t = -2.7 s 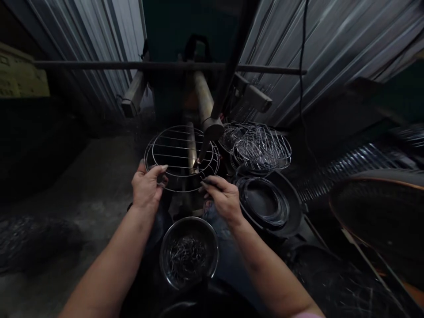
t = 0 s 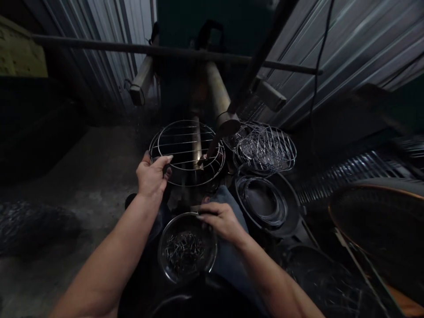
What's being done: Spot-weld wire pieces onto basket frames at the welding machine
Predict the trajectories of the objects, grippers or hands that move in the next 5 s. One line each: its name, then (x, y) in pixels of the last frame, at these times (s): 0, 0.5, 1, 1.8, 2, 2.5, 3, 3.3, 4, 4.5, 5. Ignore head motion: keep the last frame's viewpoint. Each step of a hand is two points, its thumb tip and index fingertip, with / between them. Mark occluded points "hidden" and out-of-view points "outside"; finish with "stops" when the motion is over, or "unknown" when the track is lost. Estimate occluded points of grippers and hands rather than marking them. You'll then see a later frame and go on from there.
short metal wire piece: (197, 213) (204, 165) (203, 163) (204, 167) (204, 166) (205, 167) hidden hidden hidden hidden hidden
short metal wire piece: hidden hidden hidden hidden hidden hidden hidden hidden (201, 215) (206, 175) (204, 169)
left hand: (172, 155)/(161, 154) (176, 153)/(163, 149) (174, 149)/(162, 147) (176, 146)/(163, 146) (178, 146)/(164, 144) (176, 147)/(163, 146) (169, 143)/(157, 138) (165, 154)/(152, 151) (172, 163)/(157, 159) (176, 161)/(161, 156) (175, 156)/(161, 150)
right hand: (200, 215)/(196, 214) (207, 169)/(202, 166) (205, 166)/(203, 167) (205, 168)/(204, 169) (204, 170)/(202, 169) (205, 168)/(203, 168) (181, 245)/(177, 239) (183, 256)/(176, 252) (208, 224)/(198, 216) (208, 177)/(204, 174) (205, 170)/(202, 171)

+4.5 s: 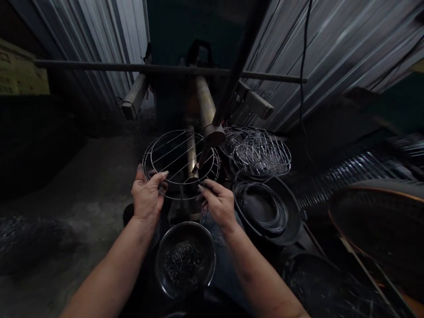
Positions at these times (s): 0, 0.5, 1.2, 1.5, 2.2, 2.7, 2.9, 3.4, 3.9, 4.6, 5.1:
short metal wire piece: (199, 184) (198, 177) (198, 170) (199, 172) hidden hidden hidden hidden hidden hidden hidden
short metal wire piece: hidden hidden hidden hidden hidden (189, 231) (200, 186) (194, 177) (196, 174) stops
left hand: (169, 171)/(154, 167) (168, 166)/(154, 161) (170, 159)/(156, 154) (170, 158)/(154, 153) unknown
right hand: (201, 186)/(198, 183) (198, 179)/(196, 180) (199, 171)/(198, 172) (200, 171)/(200, 173) (171, 258)/(175, 256) (191, 229)/(186, 229) (203, 190)/(197, 190) (198, 180)/(195, 176) (198, 176)/(197, 175) stops

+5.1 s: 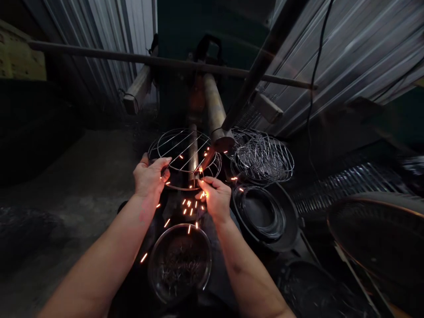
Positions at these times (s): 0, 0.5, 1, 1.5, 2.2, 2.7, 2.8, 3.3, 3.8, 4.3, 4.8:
round wire basket frame: (185, 158) (189, 158) (178, 167) (183, 167) (186, 166) (181, 159) (181, 158) (185, 158) stops
short metal wire piece: hidden hidden (186, 254) (244, 250) (202, 188) (197, 179) (197, 177) (199, 172) (200, 177) hidden hidden
left hand: (172, 157)/(159, 155) (164, 149)/(151, 142) (159, 170)/(147, 167) (167, 172)/(154, 172) (170, 171)/(157, 167) (167, 165)/(154, 160) (167, 163)/(155, 159) (171, 157)/(157, 155) (172, 156)/(158, 154) unknown
right hand: (199, 178)/(199, 178) (177, 248)/(175, 243) (191, 257)/(187, 257) (246, 254)/(243, 246) (208, 194)/(202, 197) (199, 180)/(197, 180) (199, 178)/(197, 178) (202, 172)/(200, 172) (201, 179)/(200, 179) (189, 223)/(184, 217) (174, 273)/(176, 273)

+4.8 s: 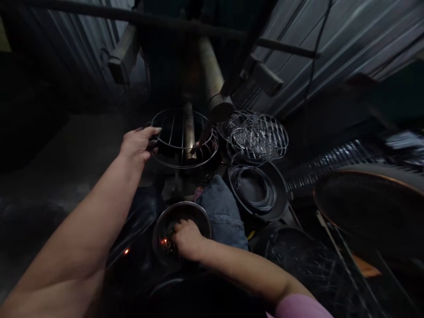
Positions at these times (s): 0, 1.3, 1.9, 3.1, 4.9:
round wire basket frame: (183, 138) (180, 135) (182, 132) (185, 139) (165, 153)
left hand: (161, 128)/(148, 127) (162, 137)/(152, 134) (164, 132)/(155, 132) (162, 126)/(151, 124) (149, 154)/(136, 150)
right hand: (176, 243)/(178, 244) (199, 156)/(197, 156) (200, 150)/(198, 151) (185, 212)/(181, 211) (191, 221)/(190, 217)

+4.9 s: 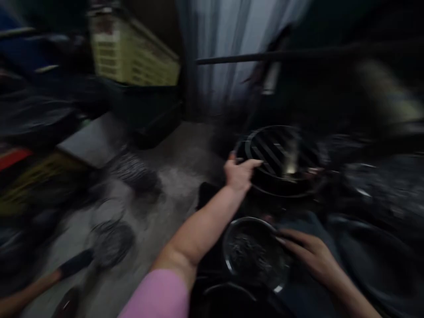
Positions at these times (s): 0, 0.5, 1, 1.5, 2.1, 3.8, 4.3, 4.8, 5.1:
round wire basket frame: (281, 162) (297, 153) (293, 151) (299, 149) (299, 147) hidden hidden (296, 149) (294, 150)
short metal wire piece: (275, 235) (311, 181) (300, 184) (310, 177) (311, 172) hidden hidden hidden hidden
short metal wire piece: hidden hidden hidden hidden hidden hidden (351, 287) (334, 283) (341, 264)
left hand: (266, 159)/(250, 153) (280, 157)/(264, 148) (278, 152)/(262, 144) (282, 149)/(265, 143) (282, 145)/(266, 139) unknown
right hand: (281, 239)/(276, 235) (314, 185)/(306, 182) (303, 187)/(297, 186) (313, 178)/(304, 177) (314, 176)/(308, 176) (257, 249)/(256, 249) (359, 288)/(353, 287) (347, 300)/(327, 285) (349, 270)/(329, 261)

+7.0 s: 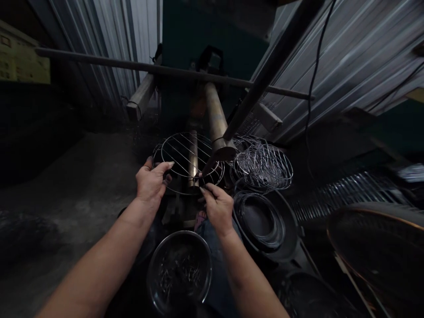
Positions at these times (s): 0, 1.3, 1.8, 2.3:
right hand: (203, 189)/(201, 187) (181, 279)/(176, 276) unknown

